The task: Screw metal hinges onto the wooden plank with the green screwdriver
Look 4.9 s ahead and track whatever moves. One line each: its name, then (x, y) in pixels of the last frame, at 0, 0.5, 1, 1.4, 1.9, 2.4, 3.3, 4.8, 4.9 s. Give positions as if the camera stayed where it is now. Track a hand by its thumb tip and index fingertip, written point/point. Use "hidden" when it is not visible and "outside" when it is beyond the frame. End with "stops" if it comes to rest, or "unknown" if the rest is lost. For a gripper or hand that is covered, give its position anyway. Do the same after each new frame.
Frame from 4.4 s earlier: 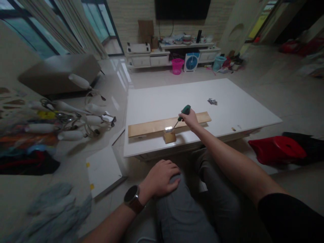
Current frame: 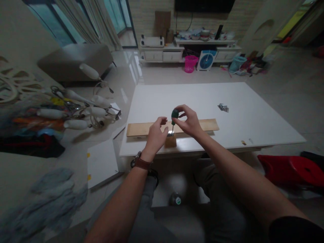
left hand: (167, 128)/(168, 120) (174, 120)/(179, 107) (178, 120)/(173, 110) (177, 120)/(174, 109) stops
right hand: (174, 119)/(174, 112) (180, 119)/(177, 112) (172, 129)/(172, 125) stops

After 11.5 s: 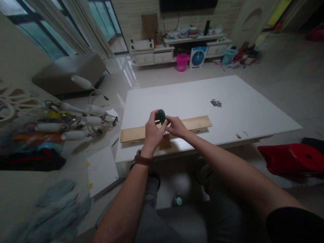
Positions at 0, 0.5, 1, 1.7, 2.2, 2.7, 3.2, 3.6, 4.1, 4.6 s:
green screwdriver: (161, 117) (163, 117) (163, 116) (163, 116) (164, 116) (163, 116) (169, 110) (167, 121) (163, 128) (162, 129)
left hand: (166, 122)/(162, 112) (167, 121)/(162, 111) (166, 121)/(163, 112) (167, 121)/(162, 112) (167, 121)/(163, 112) (166, 121)/(162, 112) (157, 123)/(155, 113) (155, 123)/(153, 114) (152, 125)/(150, 116) (152, 125)/(150, 117)
right hand: (165, 127)/(161, 124) (165, 127)/(162, 124) (164, 127)/(161, 124) (164, 126)/(161, 124) (164, 126)/(161, 122) (164, 127)/(160, 123) (169, 120)/(166, 116) (165, 126)/(168, 126) (167, 132)/(166, 130) (166, 132)/(165, 131)

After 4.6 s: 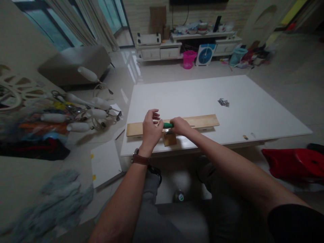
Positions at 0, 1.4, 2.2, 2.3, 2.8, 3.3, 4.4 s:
green screwdriver: (169, 126) (182, 136) (178, 105) (176, 105) (171, 111) (168, 111) (167, 114)
left hand: (160, 120)/(159, 111) (169, 139)/(169, 141) unknown
right hand: (172, 129)/(171, 128) (188, 137)/(187, 136) (170, 108)/(175, 106) (168, 108)/(173, 106) (165, 116)/(170, 113) (163, 117)/(168, 113) (164, 119)/(165, 112)

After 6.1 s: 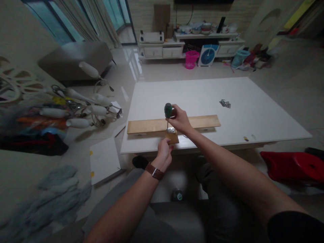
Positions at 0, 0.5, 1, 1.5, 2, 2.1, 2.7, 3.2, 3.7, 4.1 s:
right hand: (166, 119)/(167, 110) (165, 119)/(167, 110) (166, 119)/(168, 109) (165, 119)/(170, 114) (167, 120)/(167, 114) (166, 120)/(168, 115) (167, 123)/(167, 117) stops

